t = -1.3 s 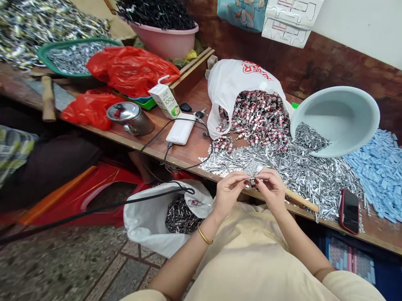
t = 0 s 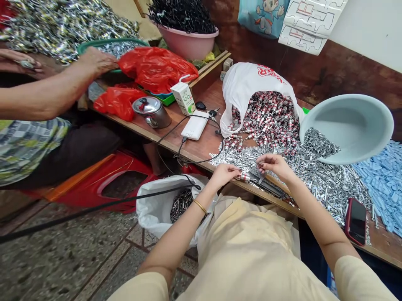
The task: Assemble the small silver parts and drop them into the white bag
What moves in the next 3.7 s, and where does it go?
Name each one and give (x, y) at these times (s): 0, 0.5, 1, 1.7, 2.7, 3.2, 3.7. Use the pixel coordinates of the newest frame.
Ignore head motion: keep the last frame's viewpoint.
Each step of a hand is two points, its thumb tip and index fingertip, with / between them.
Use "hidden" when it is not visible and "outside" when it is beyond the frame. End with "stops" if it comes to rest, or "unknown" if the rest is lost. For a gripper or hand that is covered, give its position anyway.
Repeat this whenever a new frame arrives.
small silver pin: (258, 165) (248, 170) (247, 171) (246, 170) hidden hidden hidden
small wooden-handled hammer: (285, 189) (285, 189) hidden hidden (297, 192) (287, 190) hidden
right hand: (259, 165)/(256, 163) (250, 169)/(246, 171) (250, 170)/(244, 171) (253, 171)/(246, 171) (284, 184)/(280, 180) (272, 183)/(263, 177) unknown

